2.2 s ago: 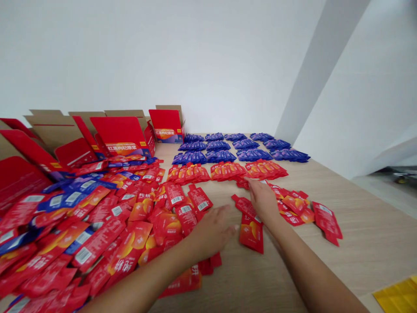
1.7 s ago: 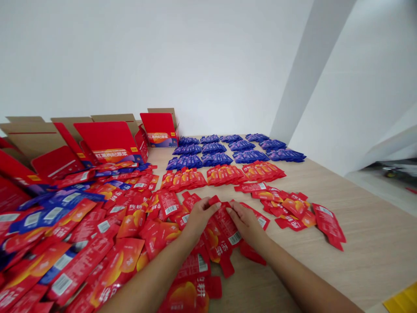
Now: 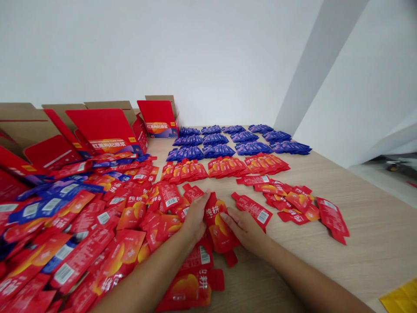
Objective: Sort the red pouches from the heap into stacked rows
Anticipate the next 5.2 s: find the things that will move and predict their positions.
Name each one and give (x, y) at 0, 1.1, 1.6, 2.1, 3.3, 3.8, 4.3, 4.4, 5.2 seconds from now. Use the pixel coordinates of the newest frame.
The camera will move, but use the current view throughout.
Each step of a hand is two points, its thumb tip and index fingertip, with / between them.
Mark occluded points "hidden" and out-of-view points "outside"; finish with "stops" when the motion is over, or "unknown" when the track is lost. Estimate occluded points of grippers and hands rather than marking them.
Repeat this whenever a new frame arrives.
red pouch: (220, 224) (216, 212) (224, 215) (229, 230) (221, 212) (220, 226) (223, 230) (223, 230) (226, 224)
red pouch: (253, 210) (226, 206) (226, 212) (232, 226) (221, 210) hidden hidden hidden hidden
red pouch: (254, 180) (254, 180) (254, 180) (254, 180) (261, 189) (223, 204) (225, 225) (225, 226) (228, 221)
left hand: (215, 191)/(216, 198) (218, 196)/(223, 197) (230, 216)/(228, 204) (238, 232)/(241, 220) (228, 208)/(229, 210) (227, 209)/(227, 206) (225, 201)/(230, 210) (227, 203)/(231, 210) (228, 222)/(239, 217)
right hand: (222, 212)/(226, 225) (234, 194)/(227, 191) (228, 198)/(227, 190) (231, 198)/(233, 200) (260, 179)/(254, 174) (226, 199)/(224, 201) (230, 193)/(235, 199) (229, 193)/(235, 202) (230, 193)/(235, 196)

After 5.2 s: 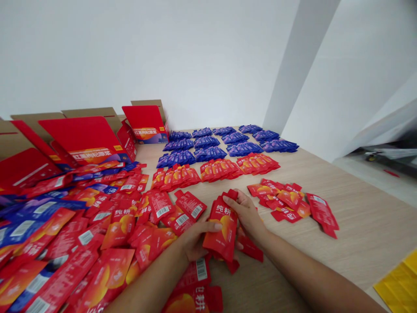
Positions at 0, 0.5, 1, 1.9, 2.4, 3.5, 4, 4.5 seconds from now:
red pouch: (220, 231) (226, 222) (237, 202) (241, 200) (239, 200) (235, 204) stops
red pouch: (222, 228) (227, 219) (238, 199) (241, 197) (239, 197) (246, 205) (246, 205) hidden
red pouch: (250, 243) (250, 243) (250, 243) (250, 243) (250, 243) (250, 243) (263, 241) (251, 216)
left hand: (222, 229)/(233, 222) (226, 224)/(229, 215) (226, 209)/(221, 203) (238, 206)/(230, 214) (235, 198)/(222, 216) (226, 243)/(222, 242) (256, 240)/(243, 236) (253, 227)/(244, 231)
right hand: (223, 198)/(228, 200) (232, 187)/(233, 195) (240, 185)/(243, 187) (245, 180)/(248, 184) (240, 182)/(243, 185) (259, 217)/(258, 209) (259, 209)/(253, 204) (253, 183)/(253, 178)

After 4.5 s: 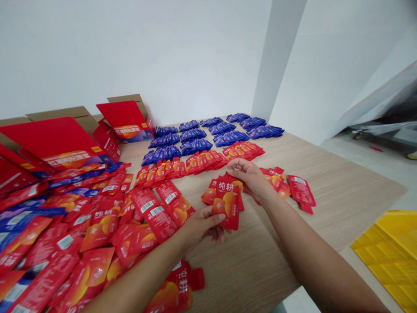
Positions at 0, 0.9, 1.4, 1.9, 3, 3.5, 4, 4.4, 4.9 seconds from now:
red pouch: (227, 203) (216, 182) (219, 188) hidden hidden hidden hidden hidden hidden
red pouch: hidden (242, 176) (247, 181) (214, 181) (215, 190) stops
red pouch: hidden hidden hidden (254, 176) (254, 176) (257, 173) (260, 168) (225, 185) (221, 174)
left hand: (228, 214)/(223, 218) (219, 187)/(214, 194) (212, 194)/(206, 204) (216, 183)/(213, 185) (216, 194)/(207, 205) (215, 197)/(201, 215) unknown
right hand: (227, 171)/(229, 166) (240, 170)/(240, 175) (245, 169)/(238, 166) (221, 182)/(206, 179) (246, 179)/(244, 169) (247, 173)/(248, 170) (259, 168)/(259, 165) (224, 187)/(218, 187) (230, 168)/(229, 163)

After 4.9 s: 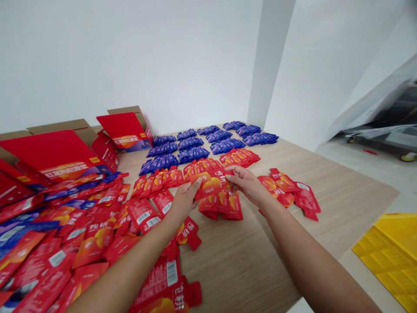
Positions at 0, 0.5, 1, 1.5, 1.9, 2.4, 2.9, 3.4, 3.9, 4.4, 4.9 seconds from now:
red pouch: (212, 184) (211, 193) (192, 178) (201, 194) (194, 200) (208, 208) (205, 213) (205, 213) (205, 213) hidden hidden
red pouch: (268, 185) (268, 185) (268, 185) (268, 185) (267, 182) (240, 183) (217, 198) (207, 190) (217, 203) (219, 223) (198, 206)
left hand: (203, 178)/(198, 196) (202, 184)/(198, 192) (185, 181)/(182, 190) (198, 199)/(191, 210) (195, 204)/(183, 214) (210, 207)/(206, 195) (209, 181)/(203, 192) (201, 186)/(194, 199) (202, 187)/(210, 195) (219, 197)/(221, 199) (201, 186)/(197, 193)
right hand: (226, 176)/(225, 171) (223, 178)/(222, 174) (244, 163)/(240, 161) (259, 179)/(259, 178) (261, 176)/(257, 171) (234, 173)/(232, 170) (214, 191)/(211, 188) (223, 187)/(210, 183) (216, 188)/(218, 190) (208, 197)/(214, 204) (268, 172)/(277, 170)

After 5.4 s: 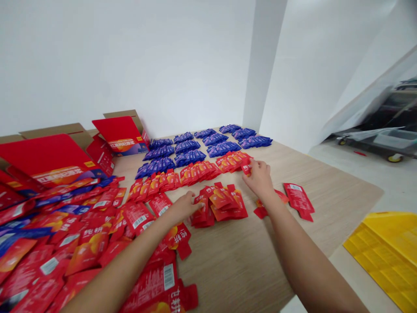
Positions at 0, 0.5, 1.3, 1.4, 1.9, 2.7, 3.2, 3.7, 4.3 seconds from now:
red pouch: (247, 168) (206, 195) (215, 214) (215, 213) (203, 207) (208, 212) (204, 216) hidden hidden
red pouch: (269, 204) (269, 204) (269, 204) (269, 204) (269, 204) (268, 203) (243, 191) (200, 208) (203, 191)
left hand: (204, 204)/(197, 198) (196, 187)/(195, 198) (207, 192)/(200, 205) (207, 193)/(200, 204) (201, 187)/(197, 194) (206, 213)/(201, 202) (206, 200)/(203, 192) (193, 185)/(192, 193) (215, 208)/(212, 218)
right hand: (245, 175)/(249, 161) (205, 205)/(203, 175) (203, 192)/(209, 204) (205, 190)/(212, 202) (212, 180)/(214, 201) (282, 207)/(264, 194) (244, 194)/(238, 187) (203, 208)/(201, 206) (209, 198)/(209, 199)

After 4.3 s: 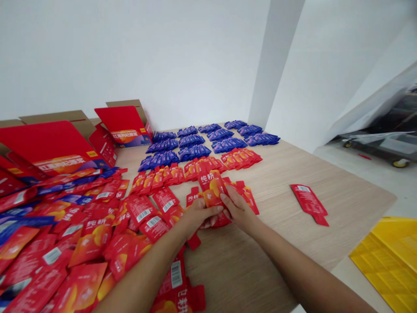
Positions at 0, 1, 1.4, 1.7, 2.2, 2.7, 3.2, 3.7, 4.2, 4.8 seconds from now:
red pouch: (212, 188) (196, 210) (197, 212) hidden hidden hidden hidden hidden hidden hidden
red pouch: (309, 203) (299, 199) (240, 200) (216, 201) (214, 193) (213, 192) (197, 207) (202, 205) (208, 199) (210, 197)
left hand: (224, 206)/(219, 216) (195, 197)/(180, 218) (208, 191)/(203, 200) (209, 190)/(206, 198) (207, 196)/(205, 201) (205, 194)/(199, 216) (140, 211)/(146, 225) (207, 205)/(190, 204) unknown
right hand: (217, 195)/(217, 197) (294, 195)/(304, 183) (244, 187)/(236, 182) (225, 185)/(220, 175) (228, 188)/(222, 183) (229, 177)/(231, 189) (241, 182)/(243, 181) (228, 188)/(239, 177) (229, 196)/(233, 176) (220, 198)/(223, 178)

